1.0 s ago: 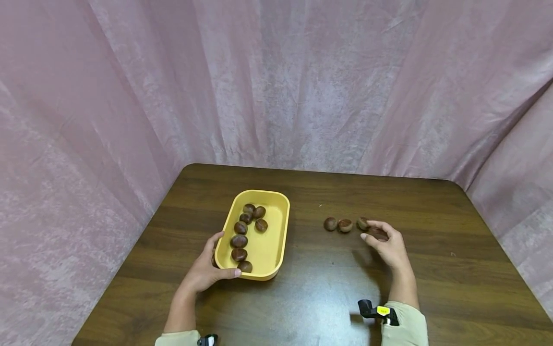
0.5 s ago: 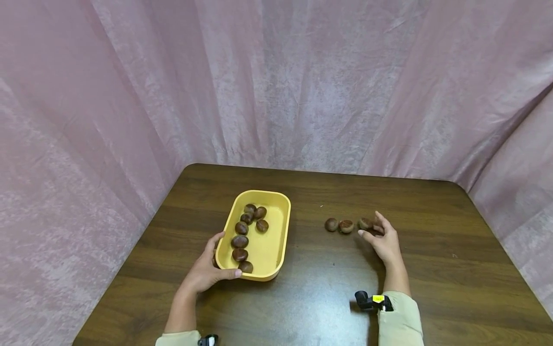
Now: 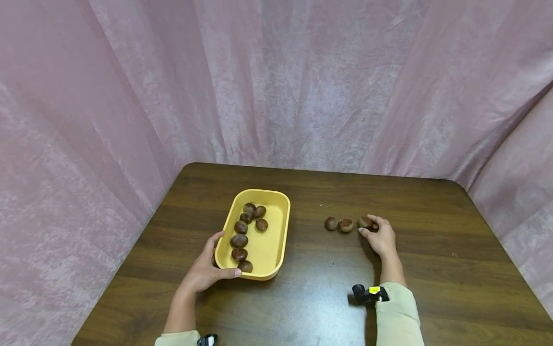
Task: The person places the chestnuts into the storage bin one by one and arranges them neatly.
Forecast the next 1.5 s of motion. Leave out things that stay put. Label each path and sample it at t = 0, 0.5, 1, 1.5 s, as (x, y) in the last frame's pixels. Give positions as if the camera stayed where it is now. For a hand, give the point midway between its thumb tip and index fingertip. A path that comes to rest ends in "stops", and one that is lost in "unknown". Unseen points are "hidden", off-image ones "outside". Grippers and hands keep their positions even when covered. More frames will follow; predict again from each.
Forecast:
brown chestnut: (364, 222) (367, 227) (356, 224) (335, 222)
right hand: (362, 222) (364, 225) (351, 223) (332, 222)

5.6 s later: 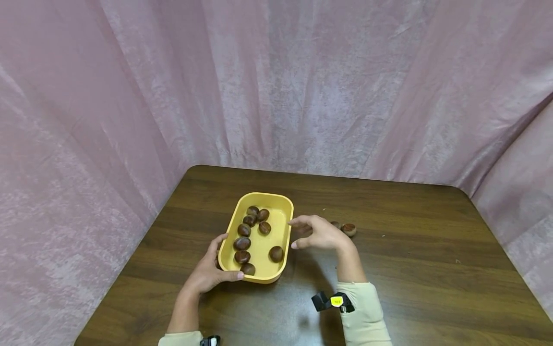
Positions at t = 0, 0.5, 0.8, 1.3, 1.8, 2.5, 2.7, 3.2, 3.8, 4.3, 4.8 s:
brown chestnut: (349, 230) (349, 230) (349, 230) (349, 230) (349, 230) (349, 230) (349, 229) (351, 230) (342, 230) (327, 227) (309, 222)
right hand: (287, 234) (304, 235) (315, 234) (330, 234) (347, 234) (352, 224) (347, 225) (347, 229) (337, 231) (321, 229) (304, 224)

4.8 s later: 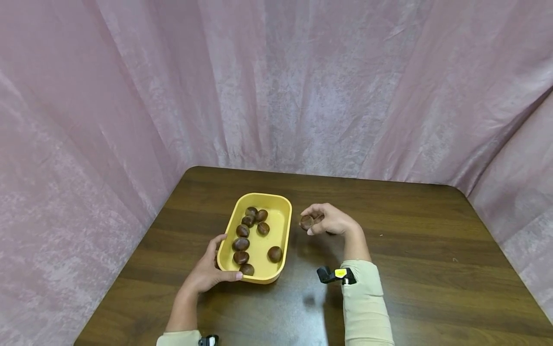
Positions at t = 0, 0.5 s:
brown chestnut: (307, 222) (287, 220)
right hand: (302, 224) (284, 223)

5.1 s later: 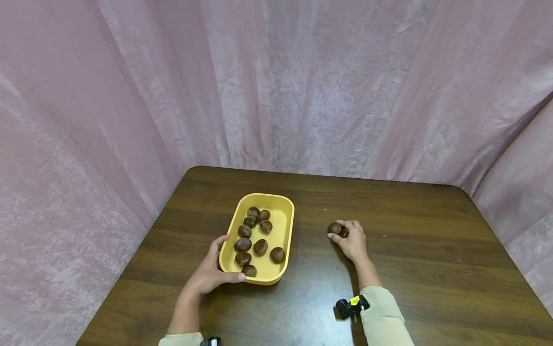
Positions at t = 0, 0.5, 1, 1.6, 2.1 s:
brown chestnut: (334, 229) (336, 234) (328, 229) (312, 220) (300, 215)
right hand: (331, 228) (331, 232) (323, 229) (307, 220) (294, 216)

